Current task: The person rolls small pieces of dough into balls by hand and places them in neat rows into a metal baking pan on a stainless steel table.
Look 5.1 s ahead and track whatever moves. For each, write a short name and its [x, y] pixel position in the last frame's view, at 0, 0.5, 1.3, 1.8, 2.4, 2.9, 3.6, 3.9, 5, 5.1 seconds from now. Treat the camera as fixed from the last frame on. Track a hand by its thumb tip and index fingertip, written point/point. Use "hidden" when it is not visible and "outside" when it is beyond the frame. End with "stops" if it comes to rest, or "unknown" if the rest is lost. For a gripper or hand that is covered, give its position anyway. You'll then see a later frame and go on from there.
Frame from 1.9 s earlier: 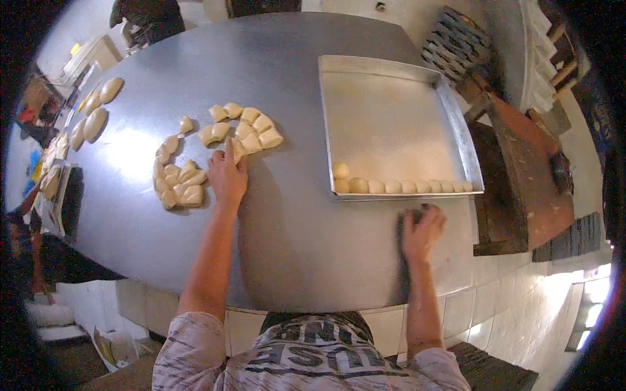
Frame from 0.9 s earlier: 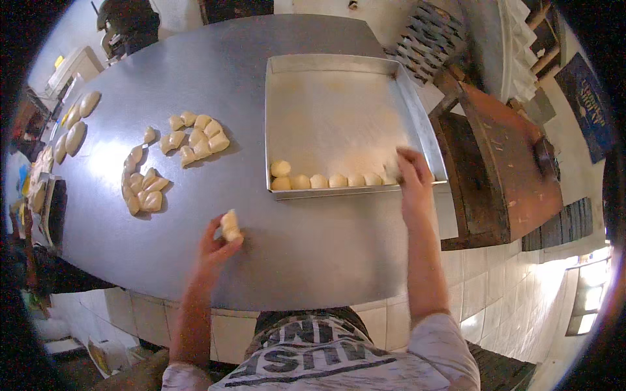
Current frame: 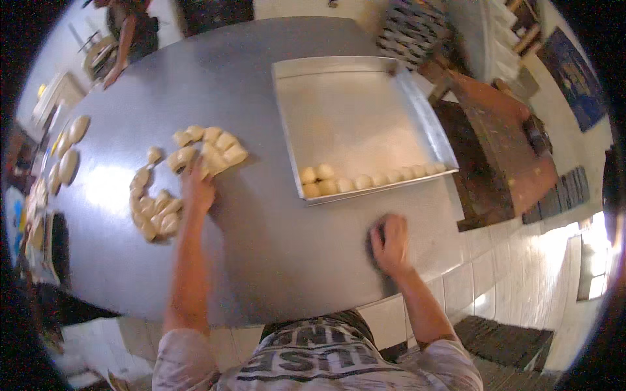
small dough piece: [384, 235] [431, 205] [342, 170] stops
small dough piece: [200, 167] [277, 237] [330, 244] [270, 249] [270, 249] [270, 249] [270, 249] [270, 249] [263, 241] [259, 241]
small dough piece: hidden hidden hidden [148, 217] [282, 284] [387, 250] [432, 221] [369, 280] [389, 255] [414, 233]
small dough piece: hidden hidden hidden hidden hidden [269, 263] [330, 252] [284, 248] stops
left hand: [207, 176]/[200, 155] [280, 234]/[271, 239] [312, 242]/[325, 234] [154, 214]/[133, 218] [262, 284]/[258, 274] [293, 258]/[281, 256] [334, 262]/[340, 242] [358, 287]/[370, 267] [275, 235]/[268, 232] [277, 238]/[266, 237]
right hand: [375, 232]/[383, 223] [424, 199]/[432, 196] [329, 240]/[320, 221] [275, 259]/[265, 233] [304, 285]/[294, 263] [375, 244]/[382, 232] [419, 225]/[422, 210] [364, 282]/[345, 240] [377, 258]/[381, 247] [407, 230]/[413, 223]

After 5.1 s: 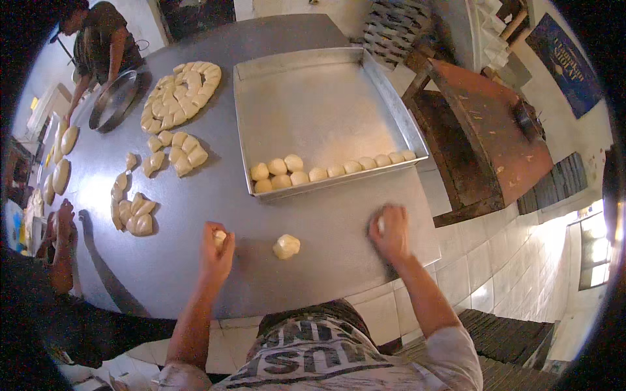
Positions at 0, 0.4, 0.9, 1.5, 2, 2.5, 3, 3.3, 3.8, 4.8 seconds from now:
small dough piece: [219, 237] [224, 244] [310, 258] [380, 212] [361, 223] [341, 238] [280, 253] [280, 253] [280, 253] hidden
small dough piece: [380, 225] [370, 171] [311, 161] stops
small dough piece: [287, 246] [287, 246] [287, 246] [287, 246] [287, 246] [287, 246] [287, 246] [237, 239] [216, 225] [278, 248]
small dough piece: hidden [141, 227] [141, 227] [167, 262] [243, 264] [289, 261] [336, 255] [362, 251] [389, 201] [330, 157]
left hand: [234, 234]/[224, 233] [233, 239]/[222, 237] [190, 224]/[173, 212] [162, 255]/[166, 251] [257, 260]/[247, 257] [303, 268]/[306, 246] [286, 333]/[297, 323] [242, 253]/[245, 241] [230, 222]/[224, 224] [264, 240]/[284, 241]
right hand: [373, 222]/[378, 214] [373, 176]/[370, 161] [303, 254]/[291, 247] [368, 209]/[377, 204] [347, 225]/[353, 213] [338, 244]/[330, 218] [296, 335]/[286, 327] [357, 256]/[358, 242] [375, 203]/[382, 197] [285, 241]/[277, 227]

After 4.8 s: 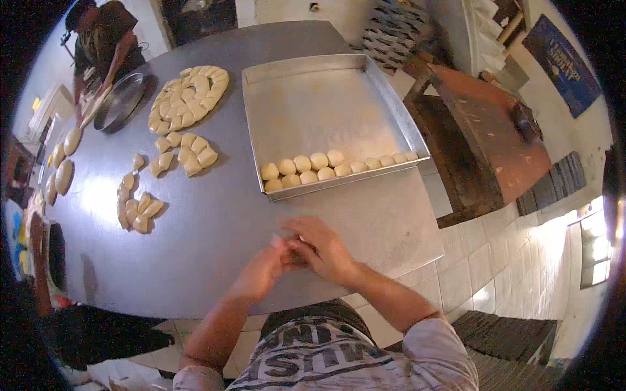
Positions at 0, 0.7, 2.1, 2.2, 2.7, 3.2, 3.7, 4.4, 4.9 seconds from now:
small dough piece: hidden [255, 239] [250, 244] [241, 239] [279, 242] [370, 246] [371, 199] [379, 219] hidden
small dough piece: [291, 244] [384, 195] [372, 240] [385, 229] [357, 146] [345, 156] stops
small dough piece: hidden hidden hidden hidden [157, 205] [157, 205] [145, 205] [233, 241] [274, 225]
left hand: [276, 237]/[295, 239] [271, 239]/[264, 238] [266, 240]/[258, 236] [265, 237]/[256, 236] [273, 232]/[275, 233] [210, 236]/[202, 228] [153, 202]/[141, 193] [244, 234]/[241, 238] [242, 234]/[267, 220]
right hand: [297, 238]/[289, 224] [375, 200]/[383, 194] [359, 232]/[365, 222] [368, 222]/[374, 213] [369, 150]/[365, 143] [356, 244]/[354, 228] [354, 208]/[364, 203] [379, 216]/[384, 205] [346, 173]/[342, 159]

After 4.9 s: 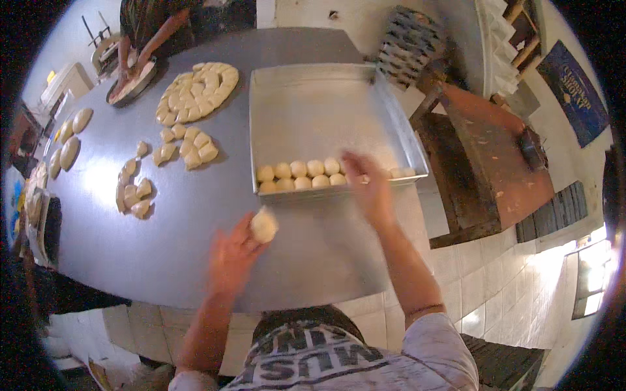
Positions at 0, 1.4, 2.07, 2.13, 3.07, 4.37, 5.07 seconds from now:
small dough piece: [263, 226] [393, 211] [377, 164] stops
small dough piece: hidden [209, 229] [246, 234] [277, 232] [362, 244] [392, 163] [392, 163]
small dough piece: hidden hidden hidden hidden [129, 237] [294, 260] [362, 214]
left hand: [230, 231]/[258, 220] [229, 229]/[223, 232] [246, 245]/[247, 236] [275, 255]/[282, 247] [127, 234]/[128, 227] [266, 264]/[268, 253] [258, 231]/[263, 225]
right hand: [343, 182]/[341, 168] [379, 215]/[385, 205] [340, 182]/[341, 165] [306, 218]/[301, 202] [351, 237]/[356, 229] [316, 264]/[314, 244] [361, 215]/[370, 213]

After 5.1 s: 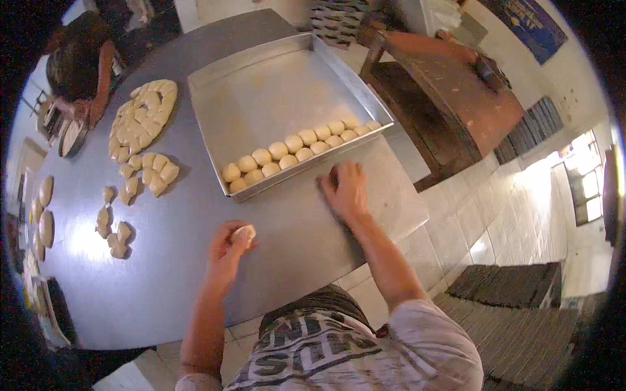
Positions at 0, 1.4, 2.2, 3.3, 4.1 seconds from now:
small dough piece: [337, 181] [374, 133] [361, 118] stops
small dough piece: [244, 234] [227, 265] [317, 212] [254, 116] [225, 160]
small dough piece: hidden [124, 238] [115, 243] [209, 246] [309, 230]
left hand: [242, 234]/[244, 226] [246, 254]/[236, 260] [133, 240]/[115, 235] [208, 256]/[201, 240] [219, 254]/[215, 254]
right hand: [336, 182]/[344, 178] [381, 136]/[382, 129] [304, 207]/[307, 186] [263, 121]/[263, 109] [311, 219]/[316, 206]

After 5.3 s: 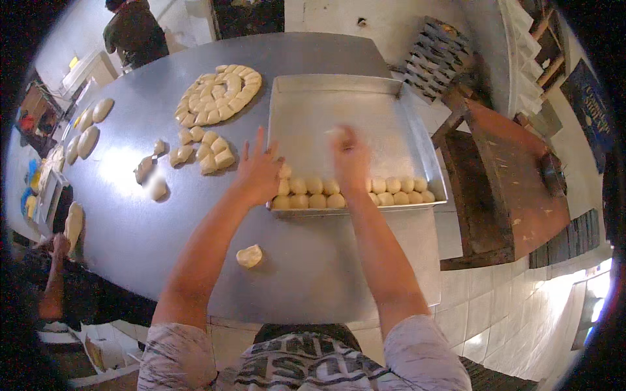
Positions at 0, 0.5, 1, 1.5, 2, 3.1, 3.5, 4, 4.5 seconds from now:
small dough piece: [337, 136] [294, 170] stops
small dough piece: [249, 256] [311, 276] [375, 259] [374, 260] [311, 170] stops
small dough piece: [158, 191] [163, 192] [182, 232] [249, 250] [252, 243] [391, 254] [395, 206] [326, 171] [326, 171]
small dough piece: hidden [208, 166] [208, 166] [208, 166] [208, 166] [212, 244] [216, 255] [318, 268] [368, 287]
left hand: [271, 173]/[279, 158] [166, 201]/[158, 186] [188, 225]/[188, 223] [254, 254]/[243, 252] [238, 233]/[254, 232] [218, 237]/[218, 237] [220, 237]/[220, 243] [265, 227]/[275, 226] [216, 149]/[204, 133]
right hand: [344, 142]/[349, 132] [304, 281]/[295, 265] [357, 256]/[367, 253] [371, 256]/[377, 248] [309, 178]/[311, 165] [373, 254]/[380, 250] [397, 208]/[402, 194] [322, 267]/[322, 249] [368, 272]/[377, 263]

